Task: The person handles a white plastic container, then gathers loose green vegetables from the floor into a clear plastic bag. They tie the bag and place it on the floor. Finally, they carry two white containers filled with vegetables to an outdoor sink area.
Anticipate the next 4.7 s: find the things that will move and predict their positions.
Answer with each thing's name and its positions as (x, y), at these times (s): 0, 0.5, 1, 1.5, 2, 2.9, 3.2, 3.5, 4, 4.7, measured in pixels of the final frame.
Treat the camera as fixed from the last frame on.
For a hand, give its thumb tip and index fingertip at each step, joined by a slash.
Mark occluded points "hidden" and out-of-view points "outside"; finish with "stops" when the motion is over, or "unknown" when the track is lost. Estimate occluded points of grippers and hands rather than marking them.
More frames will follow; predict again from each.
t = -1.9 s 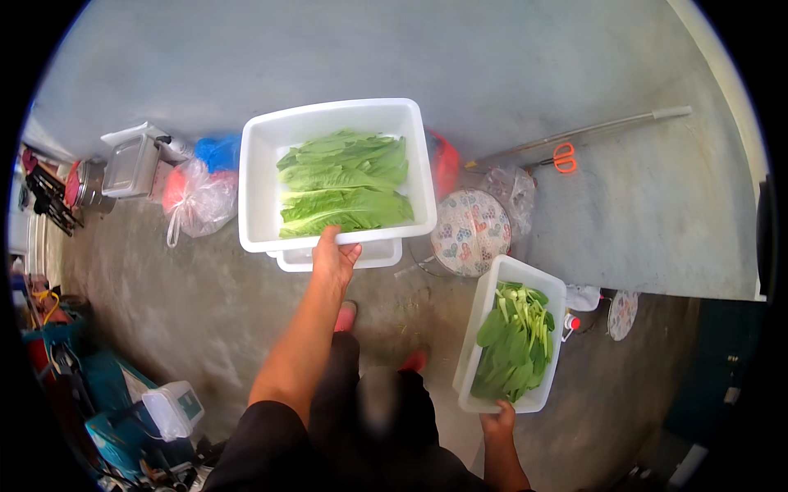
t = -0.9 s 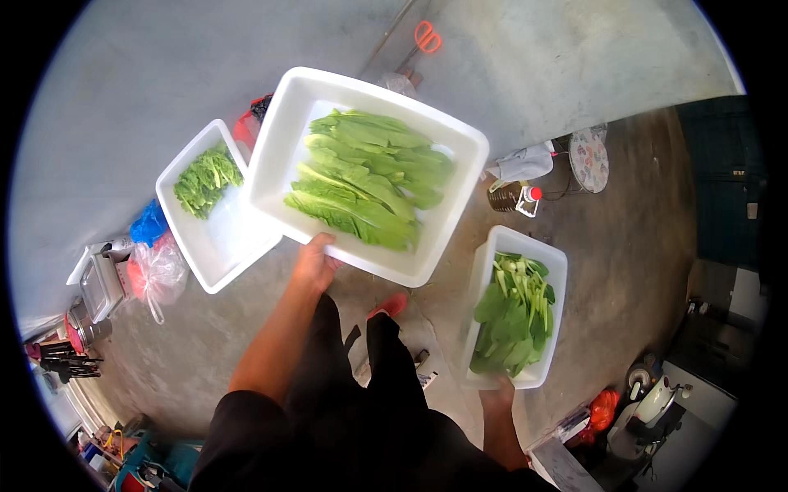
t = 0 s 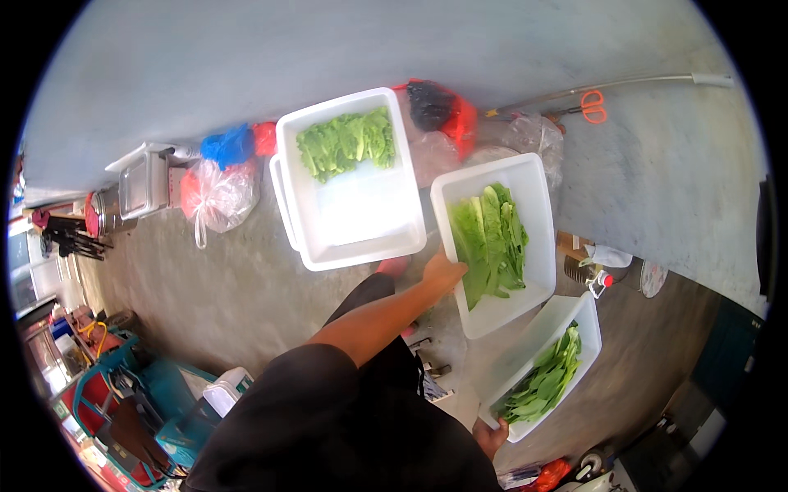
white tub of long romaine leaves: (494, 244) (491, 278) (515, 206) (532, 141) (532, 141) (532, 141) (532, 141) (532, 141) (532, 141) hidden
white tub of bok choy: (544, 369) (551, 362) (532, 377) (539, 360) (536, 361) (525, 374) (525, 371) (522, 379) (509, 385) (524, 375)
white tub of curly lettuce: (351, 180) (351, 180) (351, 180) (360, 185) (421, 174) (562, 219) stops
white tub of thin-stemmed greens: (282, 203) (282, 203) (282, 203) (282, 203) (282, 203) (282, 203) (282, 203) (369, 177) (312, 137) (400, 81)
left hand: (464, 267)/(460, 257) (462, 294)/(454, 284) (483, 206)/(479, 204) (322, 220)/(296, 202) (347, 214)/(348, 198) (444, 127)/(434, 124) (376, 236)/(383, 249) (363, 215)/(365, 213) (301, 188)/(307, 188) (362, 106)/(370, 109)
right hand: (495, 416)/(495, 407) (507, 417)/(514, 401) (489, 429)/(493, 413) (490, 419)/(496, 403) (495, 421)/(499, 405) (480, 428)/(482, 414) (485, 428)/(485, 414) (478, 428)/(480, 415) (470, 421)/(473, 409) (481, 395)/(482, 386)

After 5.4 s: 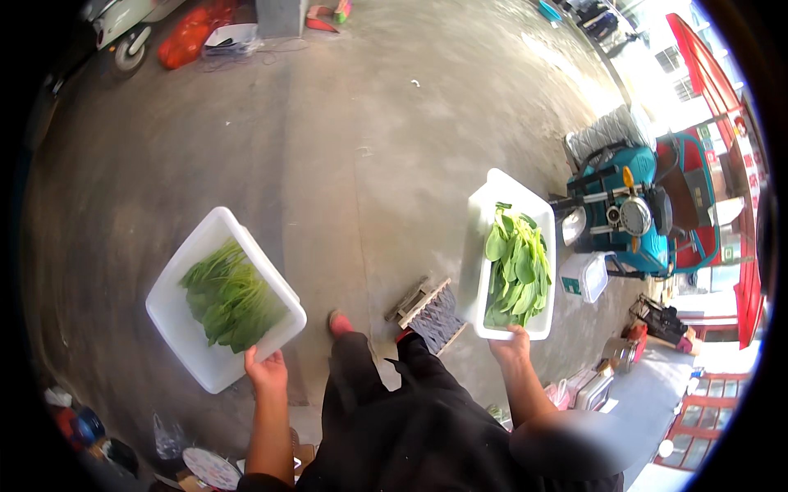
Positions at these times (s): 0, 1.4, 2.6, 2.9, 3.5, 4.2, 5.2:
white tub of bok choy: (512, 260) (518, 261) (476, 60) (448, 23) outside outside outside
white tub of thin-stemmed greens: (225, 299) (291, 300) (303, 96) outside outside outside outside
left hand: (250, 346)/(254, 340) (310, 339)/(311, 331) (304, 153)/(308, 151) (301, 27)/(302, 30) outside outside outside
right hand: (511, 325)/(508, 308) (505, 307)/(503, 291) (477, 126)/(475, 119) (452, 77)/(453, 75) outside outside outside

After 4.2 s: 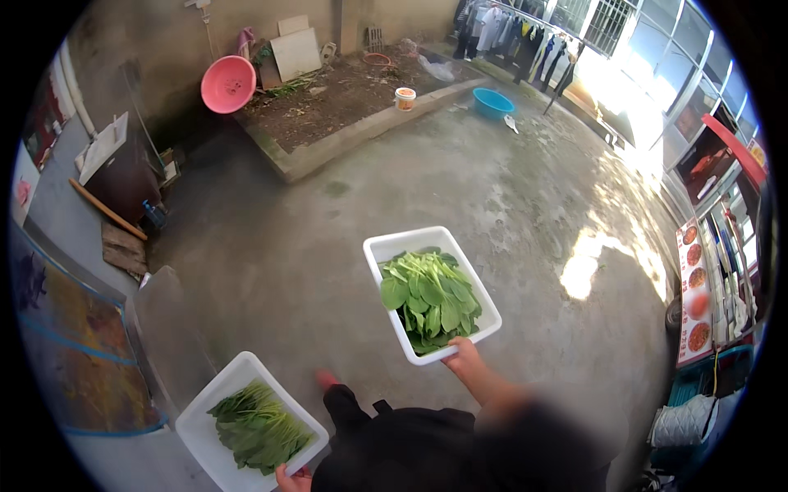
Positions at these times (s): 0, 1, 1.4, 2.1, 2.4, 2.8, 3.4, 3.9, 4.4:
white tub of bok choy: (431, 294) (344, 163) (335, 134) (313, 142) (304, 148) (305, 158) (264, 121) stops
white tub of thin-stemmed greens: (252, 426) (213, 178) (258, 145) (275, 145) (269, 143) stops
pink plastic basin: (229, 85) (229, 85) (229, 85) (229, 85) (229, 85) (229, 85) (229, 85) (218, 71) (207, 74)
left hand: (287, 467)/(284, 459) (212, 213)/(214, 218) (255, 170)/(255, 174) (281, 174)/(282, 179) (265, 177)/(266, 185) (220, 184)/(221, 189) (200, 147)/(201, 148) (199, 144)/(201, 147) (194, 135)/(196, 138)
right hand: (449, 343)/(446, 337) (351, 194)/(354, 194) (333, 150)/(341, 153) (306, 148)/(313, 155) (291, 160)/(298, 164) (290, 175)/(292, 181) (253, 96)/(254, 100) (238, 62)/(240, 53) (221, 66)/(223, 64)

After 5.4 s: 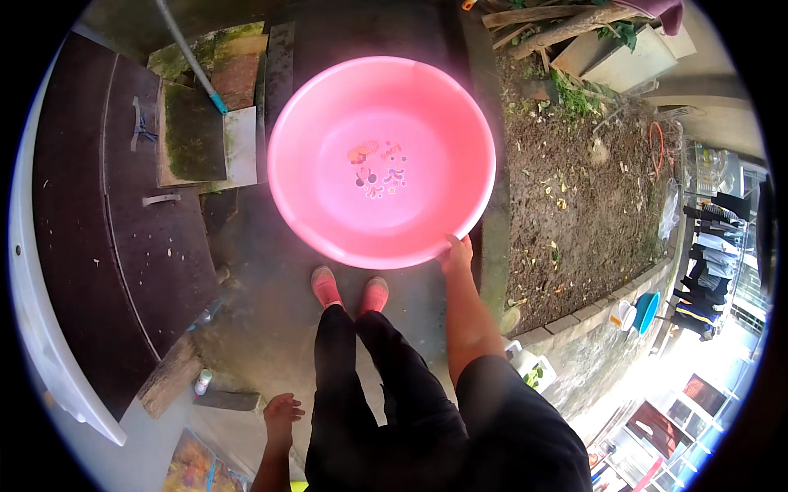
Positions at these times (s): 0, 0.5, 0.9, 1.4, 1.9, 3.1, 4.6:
pink plastic basin: (382, 162) (405, 170) stops
orange hose with white tip: (24, 154) (24, 154) (24, 154) (23, 197) (66, 270) (72, 329) (77, 288)
left hand: (287, 400)/(290, 397) (291, 430)/(296, 422) (51, 352)/(48, 345) (45, 329)/(46, 322) unknown
right hand: (448, 233)/(458, 225) (447, 298)/(440, 294) (223, 323)/(241, 335) (79, 345)/(92, 338) unknown

